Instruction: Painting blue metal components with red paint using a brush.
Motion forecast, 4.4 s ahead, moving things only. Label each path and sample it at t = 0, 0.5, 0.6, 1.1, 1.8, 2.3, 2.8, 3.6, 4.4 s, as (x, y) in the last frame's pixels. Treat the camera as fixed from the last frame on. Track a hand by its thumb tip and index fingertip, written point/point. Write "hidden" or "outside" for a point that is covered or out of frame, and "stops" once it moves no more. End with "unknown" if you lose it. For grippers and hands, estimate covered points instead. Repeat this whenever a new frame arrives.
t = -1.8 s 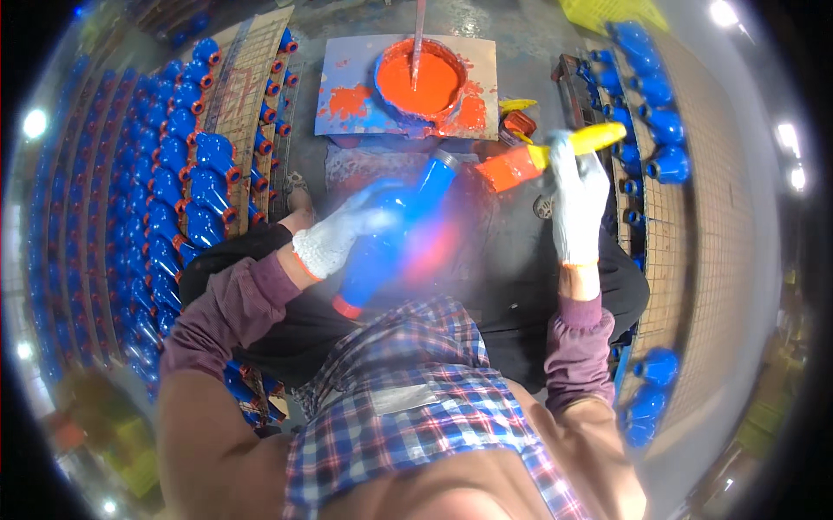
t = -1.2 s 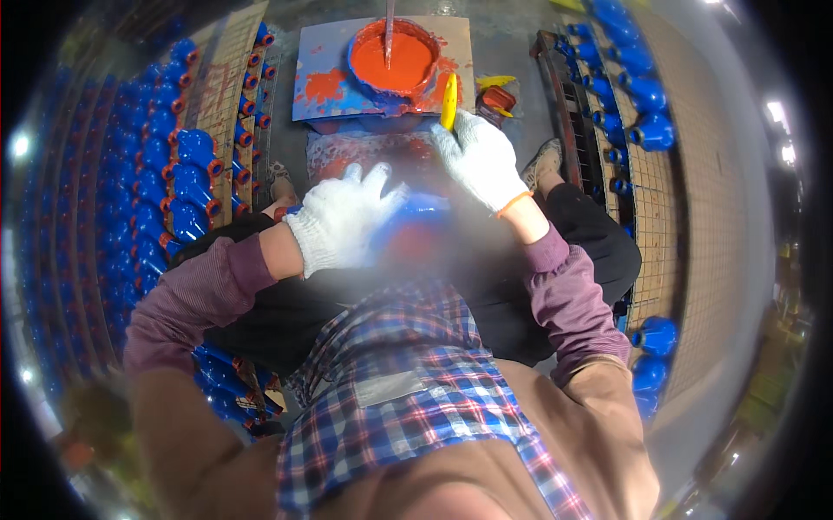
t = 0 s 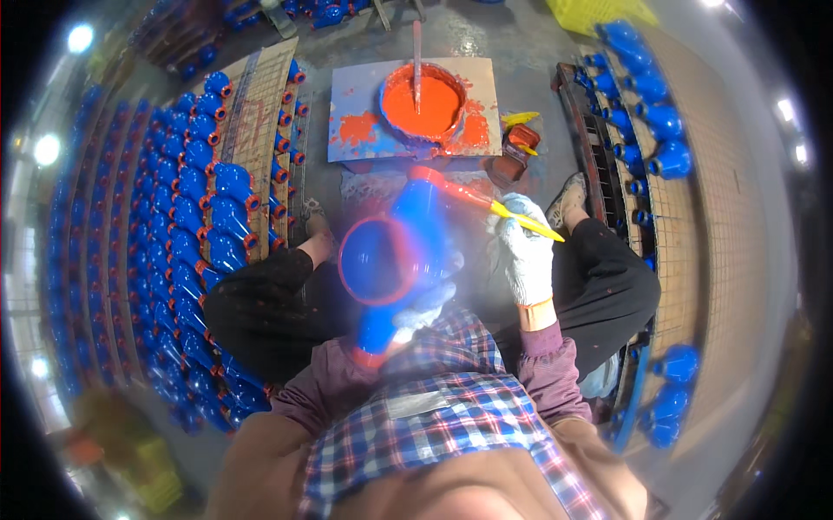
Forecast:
yellow-handled paint brush: (497, 208) (545, 230) (546, 232) (548, 188) (493, 255) (499, 240) (512, 216) (410, 302) (498, 156)
blue metal valve body: (396, 264) (399, 267) (403, 271) (405, 244) (411, 254) (388, 249) (363, 177) (328, 191) (366, 173)
left hand: (391, 247)/(440, 248) (381, 326)/(387, 216) (386, 322)/(397, 224) (387, 264)/(403, 214) (403, 284)/(403, 223) (405, 253)/(401, 209) (360, 150)/(372, 140) (321, 150)/(357, 139) (311, 133)/(398, 135)
right hand: (505, 224)/(508, 208) (552, 248)/(559, 230) (553, 253)/(561, 232) (536, 191)/(540, 183) (475, 254)/(477, 238) (491, 241)/(492, 226) (515, 223)/(523, 204) (414, 312)/(394, 303) (503, 183)/(511, 157)

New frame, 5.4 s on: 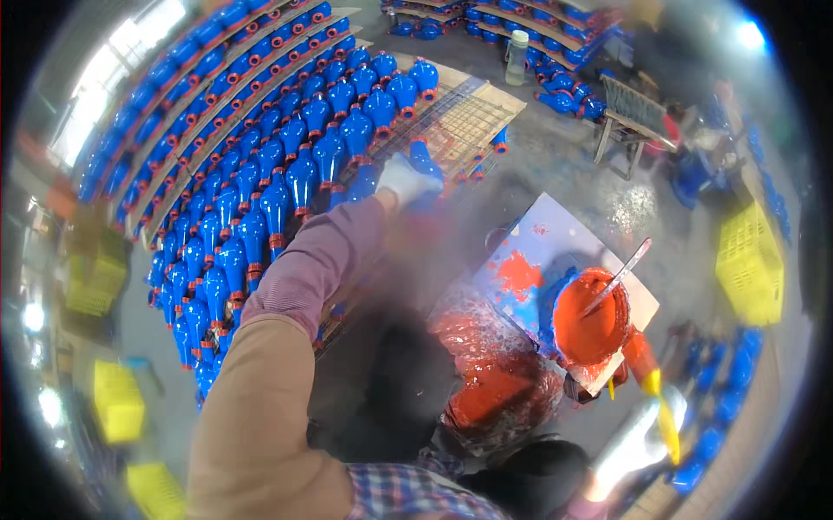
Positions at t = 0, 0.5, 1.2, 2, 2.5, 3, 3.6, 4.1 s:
yellow-handled paint brush: (653, 387) (653, 402) outside outside hidden (614, 430) (575, 438) hidden
blue metal valve body: (422, 175) (398, 173) hidden hidden (397, 169) stops
blue metal valve body: outside outside outside outside outside (511, 448) (481, 420) (503, 428)
left hand: (442, 185)/(411, 165) (417, 179)/(390, 161) (410, 249)/(401, 230) (430, 244)/(435, 226) outside (519, 374)/(562, 403) (482, 376)/(525, 383) (502, 367)/(550, 389)
right hand: (651, 401)/(659, 392) (649, 404)/(658, 399) outside outside unknown

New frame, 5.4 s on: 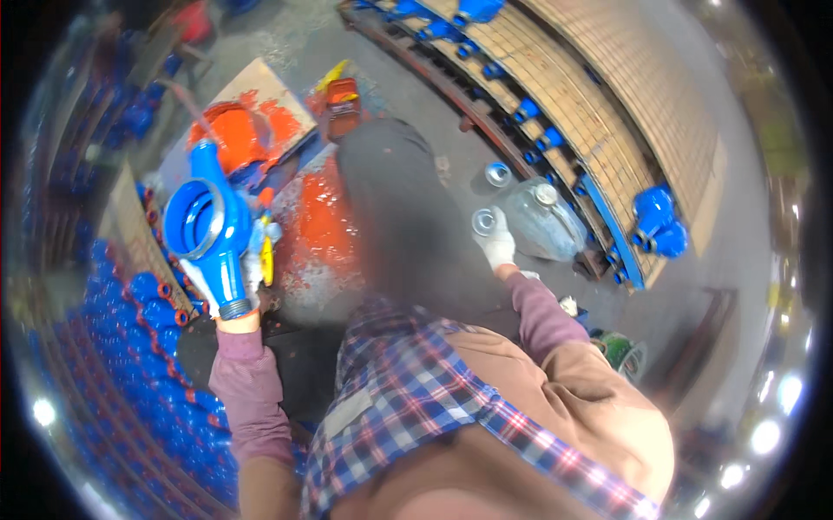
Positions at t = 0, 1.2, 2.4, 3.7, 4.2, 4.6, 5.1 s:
yellow-handled paint brush: (267, 240) (272, 248) (254, 261) (272, 270) (273, 281) (273, 290) (276, 280)
blue metal valve body: (211, 231) (215, 242) (208, 246) (220, 242) (227, 255) (228, 258) (227, 248)
spray can: (484, 222) hidden hidden (194, 303) (195, 299) (199, 294) (198, 263)
left hand: (250, 222)/(227, 194) (223, 233)/(231, 209) (157, 246)/(199, 196) (179, 248)/(225, 202) (196, 250)/(224, 215) stops
right hand: (470, 231)/(495, 207) (479, 219)/(496, 193) (496, 167)/(503, 162) (322, 186)/(311, 66) (268, 271)/(191, 250) (273, 252)/(201, 237) (290, 192)/(210, 177)

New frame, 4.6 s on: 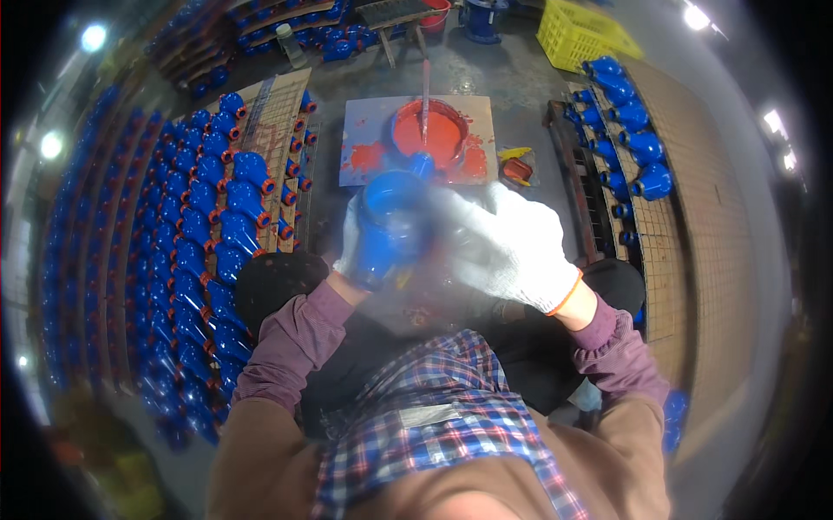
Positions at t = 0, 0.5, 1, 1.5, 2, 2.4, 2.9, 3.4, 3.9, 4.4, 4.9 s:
yellow-handled paint brush: (404, 274) (404, 268) (412, 232) (417, 211) (445, 204) (472, 199) (473, 143) (489, 155) (477, 173) (512, 195) (490, 276)
blue metal valve body: (391, 221) (388, 213) (371, 189) (378, 180) (384, 179) (374, 202) (359, 216) (370, 215) (421, 257) (429, 257) (416, 242)
spray can: (462, 240) (509, 227) (591, 287) hidden hidden hidden hidden hidden hidden hidden hidden
left hand: (371, 192)/(412, 190) (367, 190)/(406, 185) (344, 177)/(390, 172) (347, 170)/(409, 163) (365, 169)/(409, 161) (351, 178)/(405, 173) (307, 199)/(350, 194) (347, 220)/(360, 202) (413, 293)/(440, 287) (415, 280)/(441, 245) (394, 216)/(416, 213)
right hand: (465, 253)/(441, 198) (519, 229)/(502, 176) (590, 276)/(621, 245) (579, 313)/(587, 311) (535, 245)/(540, 220) (475, 210)/(475, 197) (462, 141)/(471, 142) (490, 152)/(488, 154) (479, 161)/(477, 170) (493, 203)/(494, 193) (479, 284)/(475, 262)

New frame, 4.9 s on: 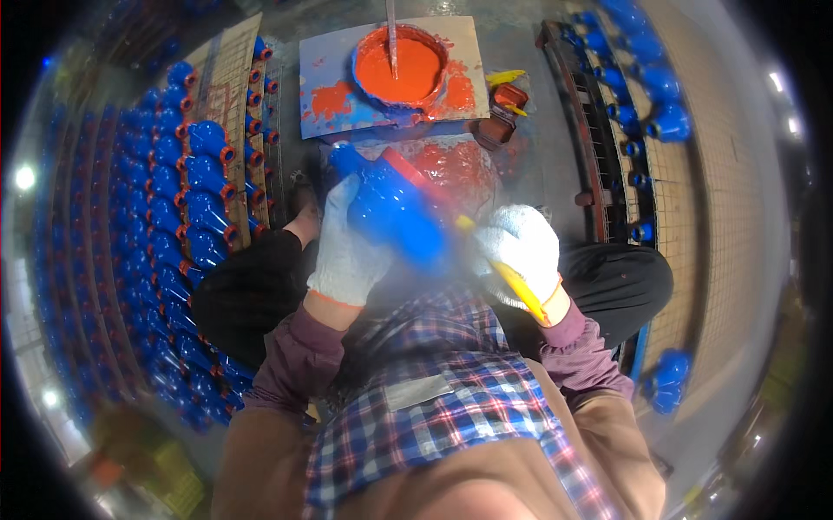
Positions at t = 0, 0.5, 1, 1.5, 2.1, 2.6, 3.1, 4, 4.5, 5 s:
yellow-handled paint brush: (484, 250) (539, 108) (456, 96) (498, 165) (513, 159) (436, 117) (486, 191) (507, 174) (552, 125) (451, 112)
blue metal valve body: (391, 208) (382, 199) (398, 217) (386, 245) (382, 234) (393, 233) (374, 247) (375, 236) (393, 227) (411, 232)
left hand: (360, 181)/(388, 170) (386, 203)/(380, 165) (378, 239)/(376, 180) (371, 235)/(384, 223) (343, 211)/(392, 200) (376, 261)/(373, 202) (381, 271)/(372, 224) (342, 222)/(388, 197) (345, 175)/(393, 173) (406, 264)/(408, 202)
right hand: (472, 258)/(465, 236) (521, 121)/(524, 105) (444, 115)/(458, 108) (505, 177)/(500, 156) (520, 166)/(521, 144) (427, 126)/(441, 118) (471, 197)/(473, 178) (514, 191)/(519, 171) (562, 123)/(556, 106) (439, 119)/(457, 122)

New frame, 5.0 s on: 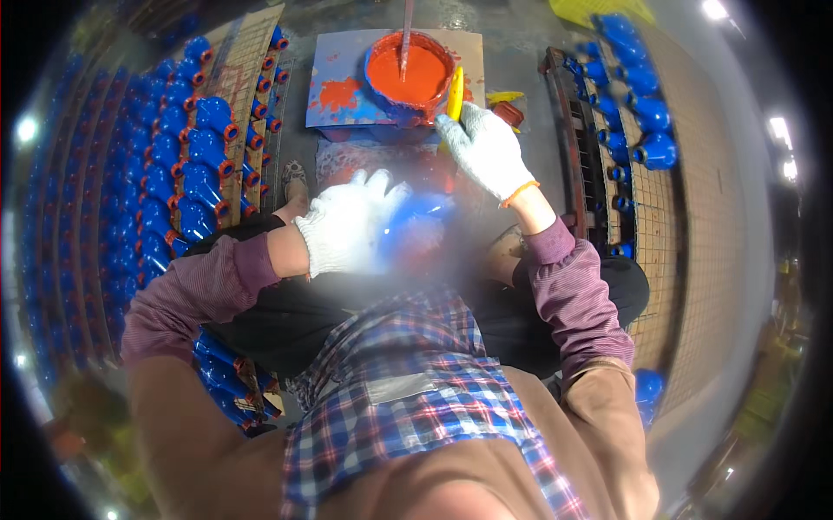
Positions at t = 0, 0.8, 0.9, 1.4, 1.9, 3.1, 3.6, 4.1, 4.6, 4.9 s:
yellow-handled paint brush: (452, 114) (495, 185) (493, 184) (477, 173) (537, 198) (521, 178) (496, 255) (568, 120) (445, 23) (421, 2)
blue metal valve body: (401, 221) (376, 239) (373, 235) (364, 214) (388, 216) (409, 190) (406, 169) (345, 113) (311, 53) (351, 50)
left hand: (392, 251)/(401, 192) (337, 193)/(387, 207) (334, 195)/(388, 207) (375, 208)/(423, 207) (374, 277)/(379, 158) (405, 233)/(406, 153) (415, 199)/(398, 137) (292, 79)/(377, 81) (278, 35)/(318, 29) (303, 30)/(341, 26)
right hand: (440, 118)/(456, 125) (498, 192)/(503, 177) (498, 193)/(502, 177) (482, 184)/(485, 165) (542, 209)/(551, 194) (500, 182)/(508, 168) (478, 243)/(491, 229) (563, 134)/(574, 109) (453, 40)/(456, 20) (424, 18)/(425, 1)

